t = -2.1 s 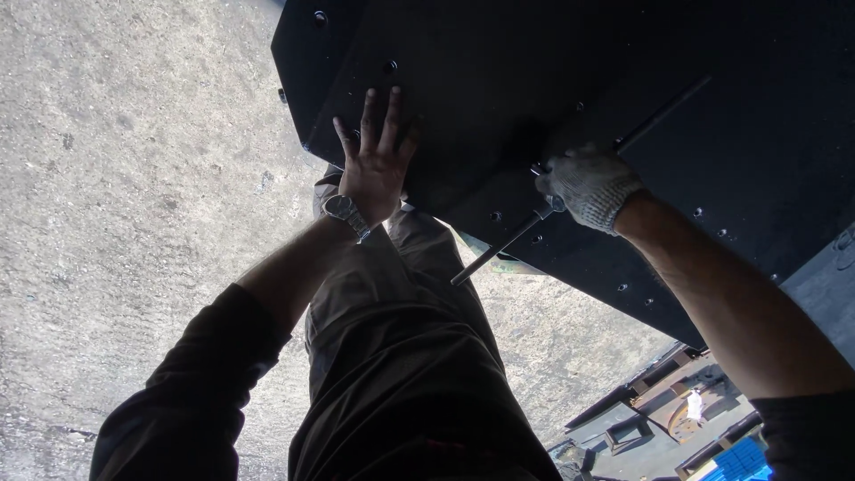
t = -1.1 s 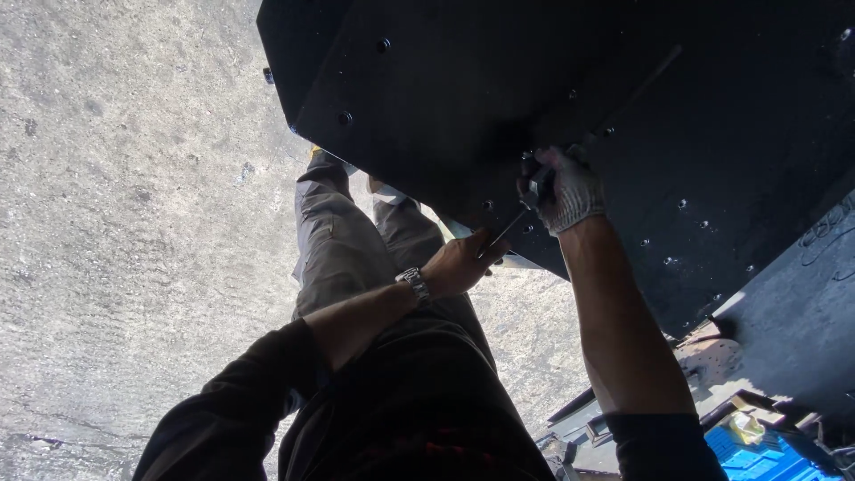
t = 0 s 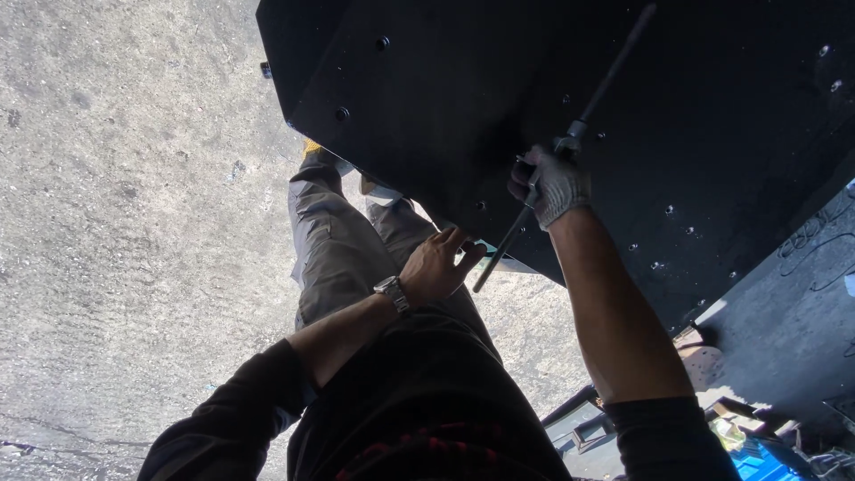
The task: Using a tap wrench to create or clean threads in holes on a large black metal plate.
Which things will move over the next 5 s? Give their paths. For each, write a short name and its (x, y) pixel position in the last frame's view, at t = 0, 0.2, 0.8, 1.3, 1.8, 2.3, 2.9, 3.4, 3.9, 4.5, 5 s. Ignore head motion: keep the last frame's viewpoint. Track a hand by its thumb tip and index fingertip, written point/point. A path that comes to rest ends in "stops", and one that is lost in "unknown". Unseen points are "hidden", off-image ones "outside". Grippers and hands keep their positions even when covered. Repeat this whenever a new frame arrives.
metal tap wrench with long handles: (554, 170) (555, 166) (554, 173) (545, 177) (539, 173) (531, 166) (567, 169) (531, 167) (524, 175) (532, 176) (538, 174)
left hand: (479, 249)/(473, 230) (484, 250)/(484, 251) (467, 228)/(461, 212) (479, 256)/(476, 247) (453, 171)/(436, 167) (643, 155)/(669, 119) (539, 231)/(534, 215) (463, 81)/(460, 70) (640, 164)/(668, 133) (452, 259)/(456, 251) (612, 49)/(612, 22)
right hand: (523, 157)/(533, 153) (545, 145)/(558, 149) (535, 183)/(545, 171) (519, 154)/(522, 160) (607, 166)/(620, 172) (451, 201)/(433, 187) (557, 32)/(560, 17) (577, 210)/(566, 224) (479, 330)/(458, 313) (581, 92)/(609, 103) (481, 250)/(478, 264)

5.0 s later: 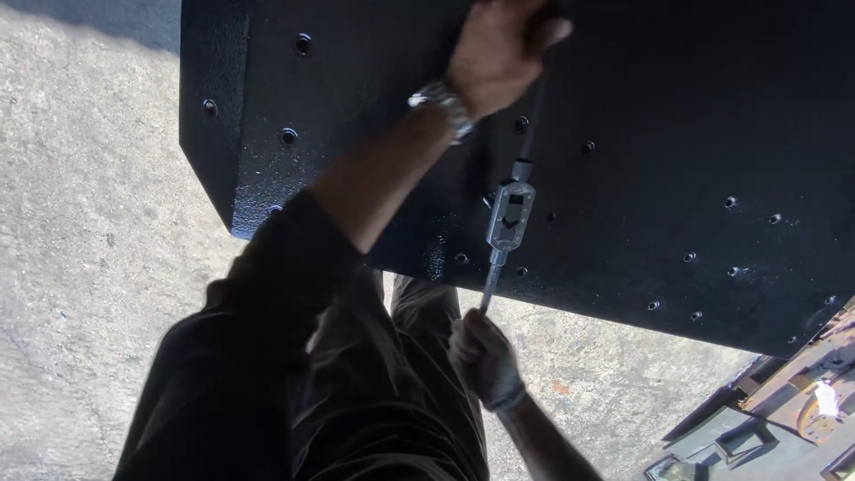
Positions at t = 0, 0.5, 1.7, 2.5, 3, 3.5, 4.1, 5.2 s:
metal tap wrench with long handles: (509, 215) (515, 232) (515, 219) (508, 203) (503, 209) (515, 224) (513, 197) (600, 231)
right hand: (468, 309)/(469, 326) (490, 45)/(448, 86) (379, 253)/(394, 206) (535, 232)/(554, 235) (470, 228)/(475, 214) (492, 245)/(523, 230) (490, 193)/(508, 176) (582, 249)/(593, 229)

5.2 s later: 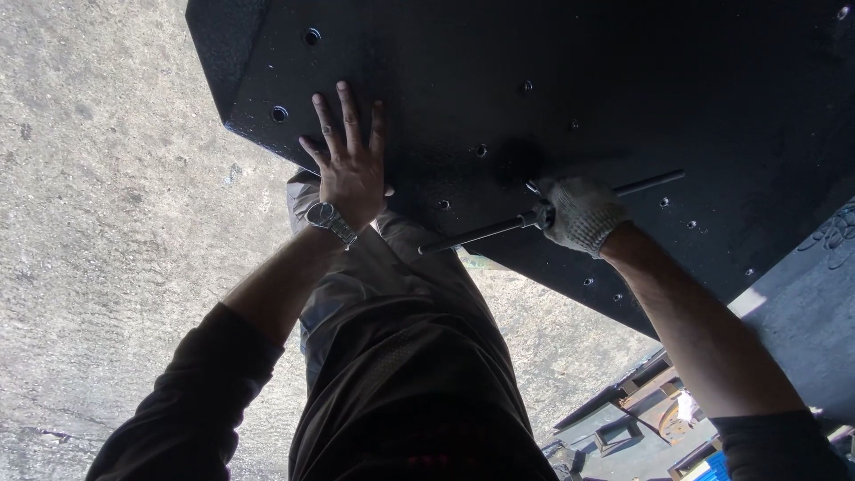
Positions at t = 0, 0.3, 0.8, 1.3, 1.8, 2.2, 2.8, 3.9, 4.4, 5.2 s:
metal tap wrench with long handles: (564, 211) (561, 209) (555, 206) (559, 211) (567, 206) (555, 213) (549, 202) (573, 209) (543, 209) (518, 208)
left hand: (388, 175)/(378, 100) (387, 175)/(377, 102) (396, 181)/(379, 102) (489, 247)/(487, 240) (489, 236)/(486, 233) (488, 248)/(486, 232) (464, 204)/(449, 203) (597, 317)/(583, 296) (473, 298)/(473, 293) (522, 305)/(525, 300)
right hand: (546, 224)/(558, 209) (545, 224)/(552, 196) (535, 221)/(543, 201) (546, 186)/(557, 188) (543, 218)/(558, 202) (530, 188)/(534, 193) (626, 175)/(639, 180) (623, 88)/(603, 51) (604, 86)/(629, 102) (489, 379)/(478, 352)

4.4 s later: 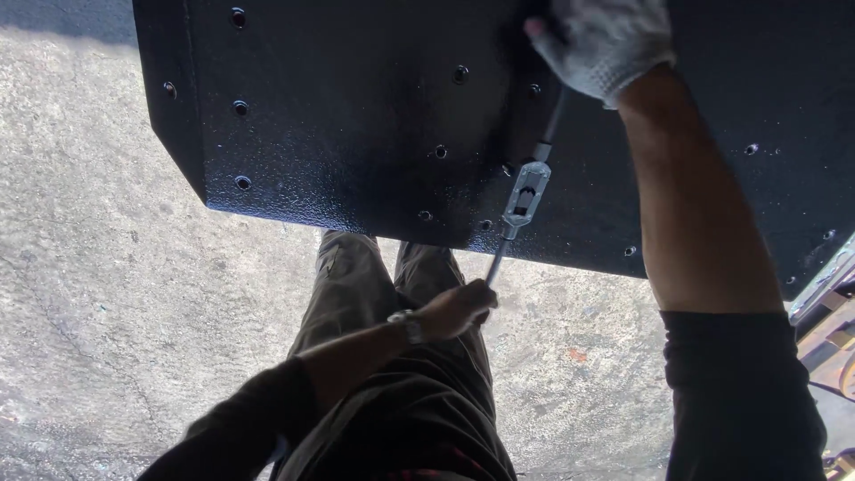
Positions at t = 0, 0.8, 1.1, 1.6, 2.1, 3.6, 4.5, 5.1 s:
left hand: (484, 303)/(487, 297) (549, 296)/(552, 290) (367, 236)/(396, 235) (637, 101)/(643, 71) (425, 291)/(434, 283) (496, 43)/(489, 41) (371, 273)/(367, 255) (367, 280)/(361, 267)
right hand: (542, 42)/(585, 44) (463, 404)/(450, 376) (607, 137)/(618, 129) (446, 365)/(451, 339) (571, 121)/(599, 90) (550, 279)/(542, 291) (541, 147)/(544, 157) (511, 188)/(516, 196)

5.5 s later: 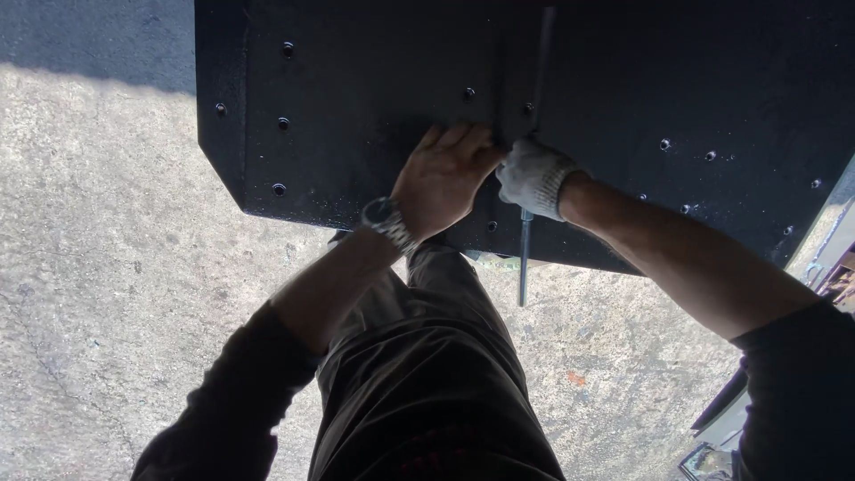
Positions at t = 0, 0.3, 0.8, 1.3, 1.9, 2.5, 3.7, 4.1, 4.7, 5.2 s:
metal tap wrench with long handles: (530, 174) (516, 166) (497, 177) (542, 161) (579, 131) (575, 115) (568, 111) (560, 117) (552, 110) (564, 104)
left hand: (489, 176)/(495, 161) (491, 157)/(494, 137) (471, 180)/(480, 162) (493, 228)/(492, 217) (356, 140)/(328, 125) (364, 152)/(338, 133) stops
right hand: (522, 195)/(528, 188) (531, 201)/(527, 183) (511, 179)/(493, 185) (530, 139)/(534, 142) (563, 146)/(573, 127) (554, 128)/(558, 115) (558, 129)/(556, 109) (530, 108)/(537, 113) (548, 128)/(529, 86) (530, 92)/(539, 104)

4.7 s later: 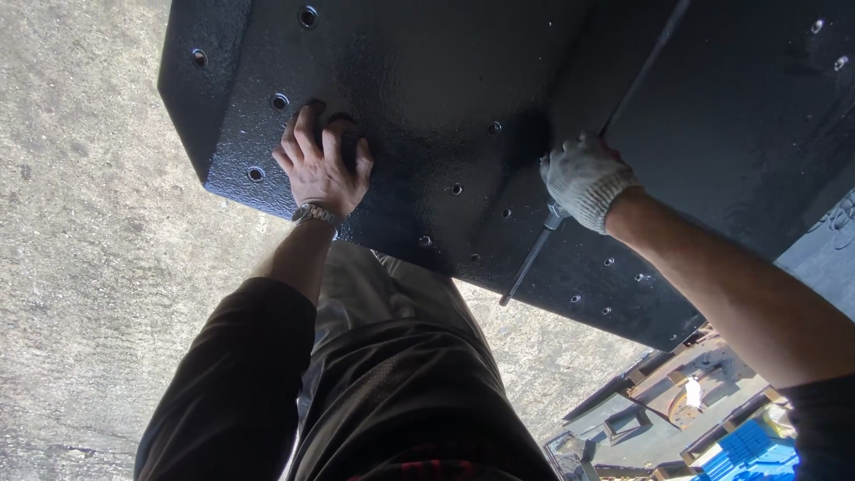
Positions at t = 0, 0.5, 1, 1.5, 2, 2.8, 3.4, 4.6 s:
right hand: (567, 195)/(563, 147) (559, 150)/(561, 160) (669, 148)/(688, 135) (467, 120)/(444, 130) (645, 170)/(640, 192) (671, 43)/(629, 63) (474, 150)/(463, 171) (567, 252)/(573, 243)

